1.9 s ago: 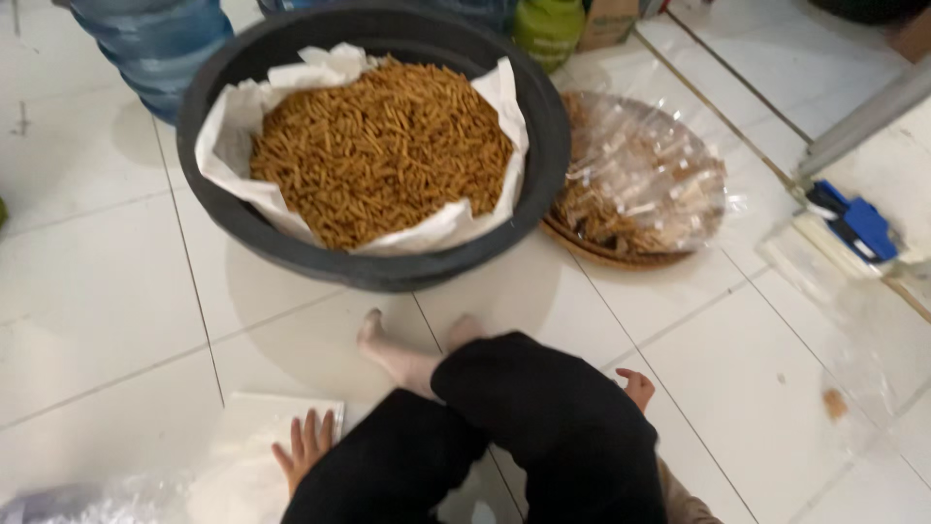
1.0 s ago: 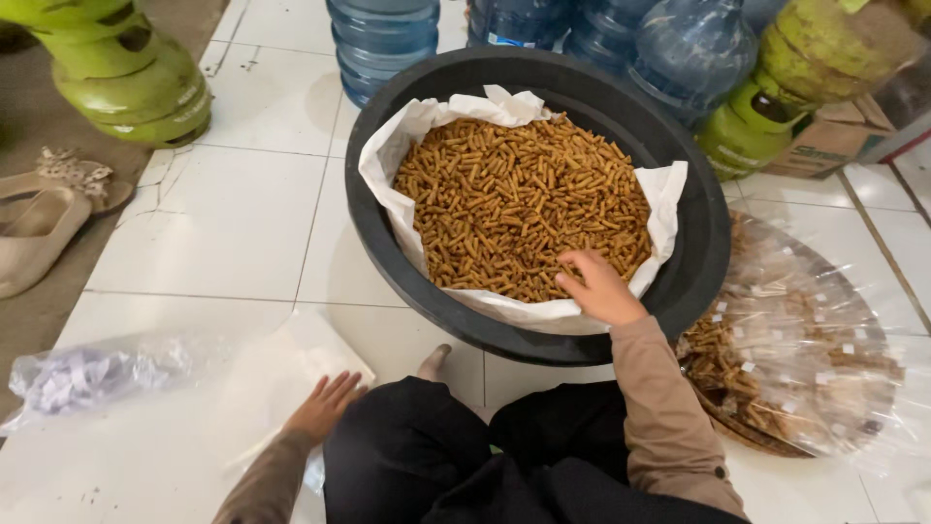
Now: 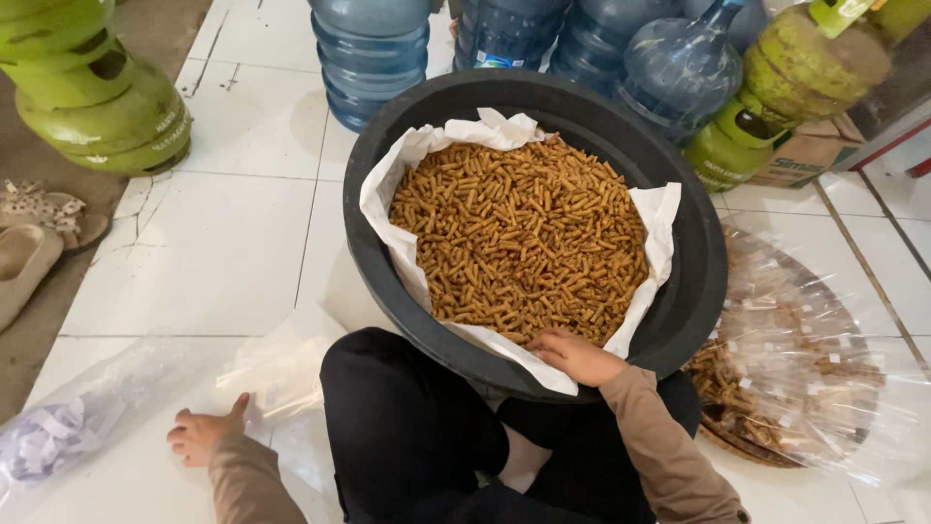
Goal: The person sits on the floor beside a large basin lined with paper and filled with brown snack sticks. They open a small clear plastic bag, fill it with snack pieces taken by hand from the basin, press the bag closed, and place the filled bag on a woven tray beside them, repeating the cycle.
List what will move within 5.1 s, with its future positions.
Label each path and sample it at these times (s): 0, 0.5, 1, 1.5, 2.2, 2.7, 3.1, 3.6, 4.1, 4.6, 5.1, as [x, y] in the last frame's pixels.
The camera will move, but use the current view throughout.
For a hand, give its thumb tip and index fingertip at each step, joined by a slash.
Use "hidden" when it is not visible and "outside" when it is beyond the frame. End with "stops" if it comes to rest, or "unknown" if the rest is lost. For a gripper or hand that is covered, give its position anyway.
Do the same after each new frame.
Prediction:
small clear plastic bag: hidden [229, 376] [500, 89] [518, 147] [597, 210] [542, 235] [530, 234] [478, 204] [495, 213] [506, 220] [535, 221]
left hand: [250, 399]/[184, 418] [202, 388]/[204, 381] [487, 141]/[483, 140] [528, 208]/[512, 187] [580, 235]/[555, 203] [540, 205]/[542, 207] [499, 179]/[480, 182] [420, 215]/[438, 214] [437, 218]/[465, 209] [450, 225]/[472, 219] [478, 239]/[503, 234]
right hand: [538, 357]/[529, 352] [549, 345]/[540, 327] [562, 188]/[566, 173] [544, 217]/[548, 185] [588, 192]/[595, 171] [526, 228]/[526, 192] [525, 235]/[520, 204] [587, 227]/[589, 226] [537, 195]/[561, 185] [558, 235]/[559, 234] [572, 174]/[566, 172]

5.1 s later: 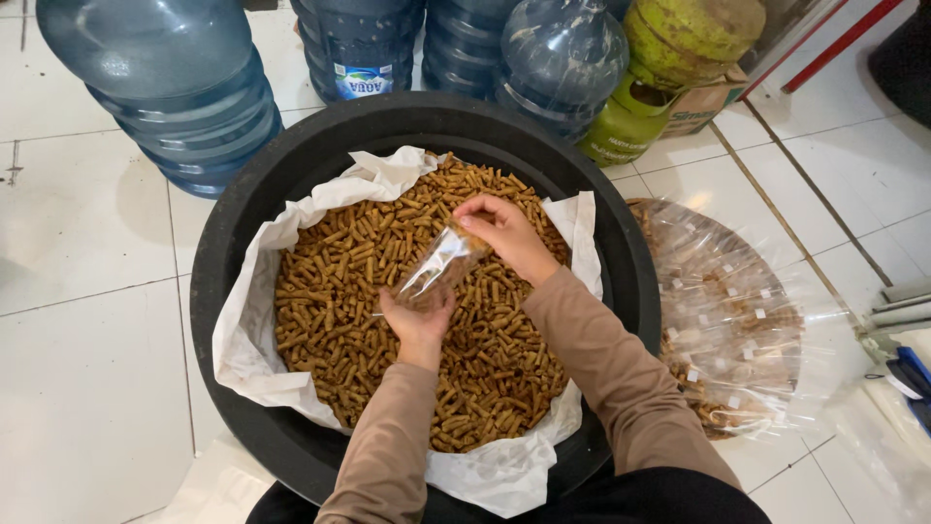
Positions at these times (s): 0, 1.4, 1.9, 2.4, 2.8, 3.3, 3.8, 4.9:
small clear plastic bag: [439, 266] [420, 256] [430, 263] [422, 256] [424, 262] [438, 264] [436, 262] [417, 275]
left hand: [383, 293]/[410, 275] [359, 292]/[384, 272] [373, 291]/[401, 267] [363, 293]/[386, 272] [361, 294]/[388, 273] [376, 292]/[401, 274] [375, 296]/[404, 271] [374, 261]/[384, 251]
right hand: [464, 220]/[457, 216] [490, 290]/[487, 290] [459, 217]/[459, 217] [491, 249]/[494, 239] [484, 385]/[468, 333] [498, 238]/[507, 213] [501, 216]/[483, 206] [461, 370]/[453, 339]

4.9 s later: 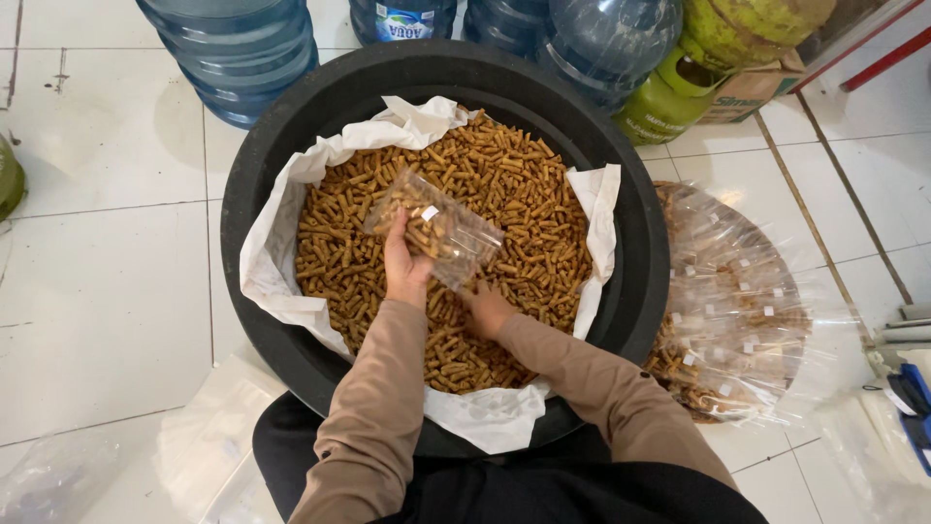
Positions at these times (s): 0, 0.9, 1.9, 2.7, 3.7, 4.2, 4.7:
small clear plastic bag: [436, 227] [434, 227] [701, 325] [669, 354] hidden hidden hidden
left hand: [396, 208]/[407, 200] [390, 229]/[404, 216] [652, 387]/[654, 385] [614, 340]/[592, 329] [261, 442]/[248, 425] [250, 414]/[181, 413] [207, 435]/[201, 431]
right hand: [467, 326]/[463, 296] [494, 231]/[487, 227] [706, 378]/[731, 325] [662, 347]/[637, 321] [574, 250]/[573, 232] [489, 288]/[480, 269] [475, 297]/[464, 272]

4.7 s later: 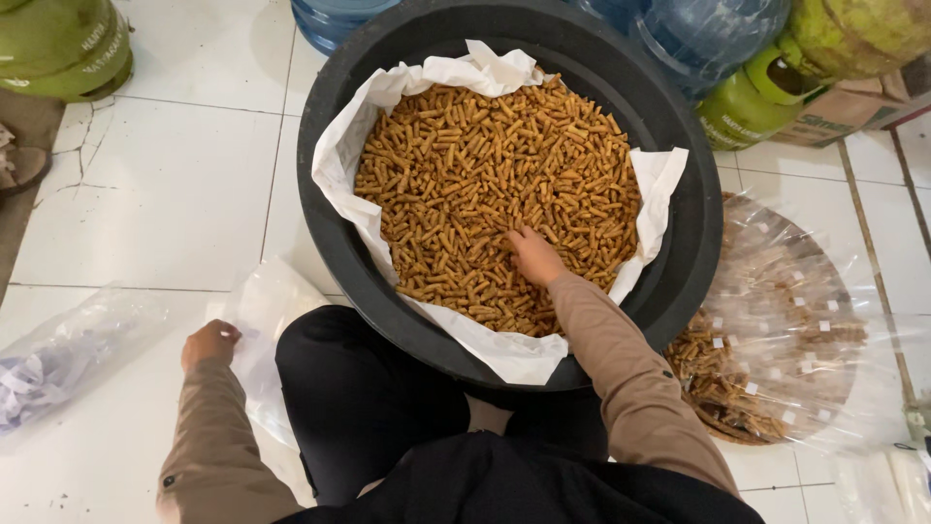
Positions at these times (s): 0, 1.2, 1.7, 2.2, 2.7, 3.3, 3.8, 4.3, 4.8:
small clear plastic bag: [255, 320] [276, 317] [478, 147] [459, 99] [542, 145] [495, 174] [471, 141] [484, 160] [526, 197]
left hand: [244, 330]/[240, 326] [253, 377]/[252, 361] [475, 115]/[467, 119] [492, 150]/[487, 134] [544, 210]/[558, 160] [489, 134]/[453, 112] [421, 123]/[441, 122] [436, 148]/[452, 155] [482, 187]/[505, 194]
right hand: [513, 260]/[507, 234] [503, 251]/[500, 225] [526, 214]/[531, 189] [525, 205]/[521, 179] [553, 182]/[562, 145] [505, 217]/[507, 193] [500, 322]/[495, 287] [545, 227]/[548, 213] [583, 178]/[601, 169]

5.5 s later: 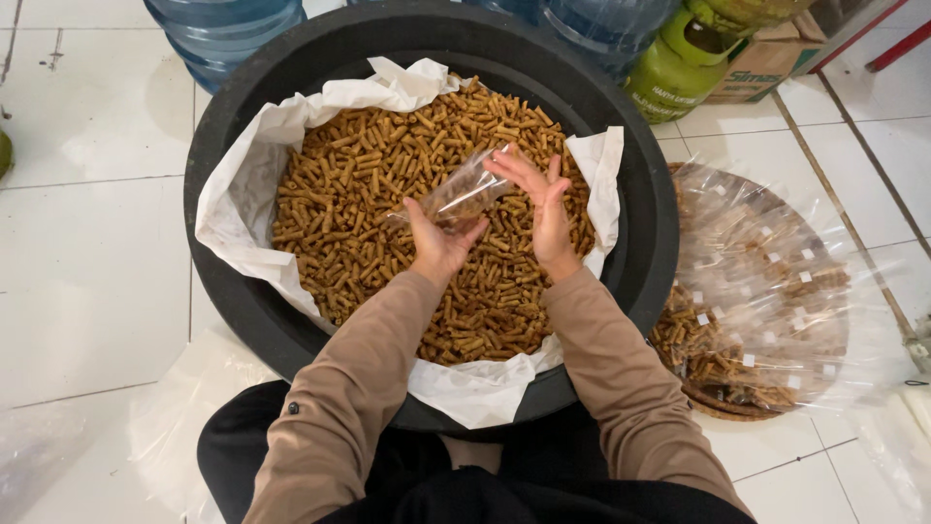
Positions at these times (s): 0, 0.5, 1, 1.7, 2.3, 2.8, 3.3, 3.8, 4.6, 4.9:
small clear plastic bag: [458, 194] [406, 155] [402, 155] [447, 184] [467, 208] [429, 166] [420, 183] [429, 181] [388, 168] [398, 174]
left hand: [404, 198]/[445, 193] [346, 182]/[389, 166] [340, 180]/[382, 165] [385, 192]/[411, 196] [406, 211]/[447, 207] [358, 173]/[406, 156] [339, 158]/[399, 136] [397, 162]/[411, 157] [342, 168]/[355, 151] [353, 171]/[369, 156]
right hand: [565, 180]/[495, 154] [465, 223]/[470, 205] [451, 342]/[419, 299] [538, 162]/[540, 151] [530, 162]/[512, 150] [516, 177]/[516, 164] [446, 226]/[440, 182] [464, 214]/[453, 192] [426, 349]/[396, 306] [470, 313]/[446, 302]

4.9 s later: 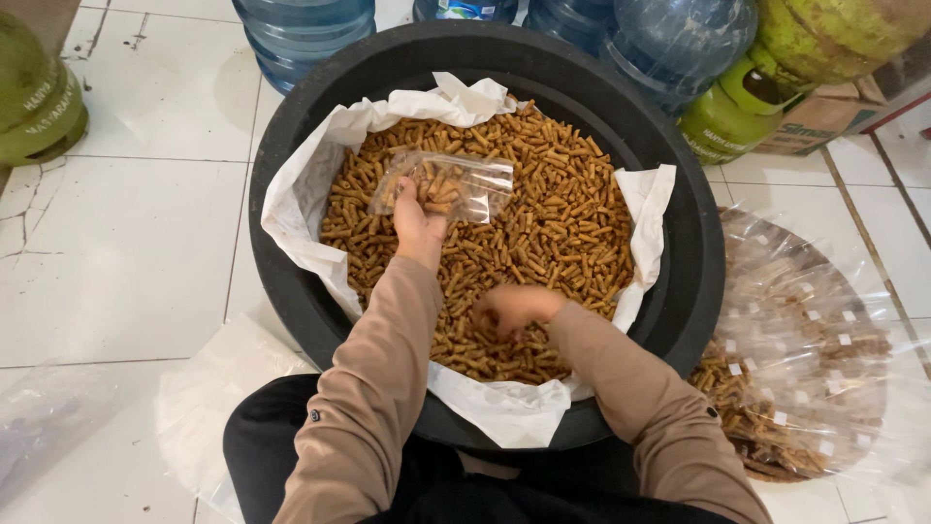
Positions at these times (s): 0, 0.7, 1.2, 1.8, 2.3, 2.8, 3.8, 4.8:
small clear plastic bag: [444, 186] [493, 216] [747, 231] [720, 392] [711, 390] hidden hidden hidden
small clear plastic bag: hidden hidden hidden hidden hidden hidden [76, 346] [575, 217]
left hand: [401, 178]/[419, 166] [458, 215]/[481, 203] [522, 236]/[511, 237] [471, 239]/[466, 234] [460, 203]/[460, 189] [197, 356]/[130, 358] [84, 391]/[88, 389] [541, 234]/[559, 229]
right hand: [498, 331]/[475, 317] [532, 238]/[521, 202] [730, 292]/[768, 234] [735, 411]/[710, 386] [767, 340]/[745, 325] [644, 260]/[642, 240] [480, 277]/[473, 256] [594, 195]/[629, 177]

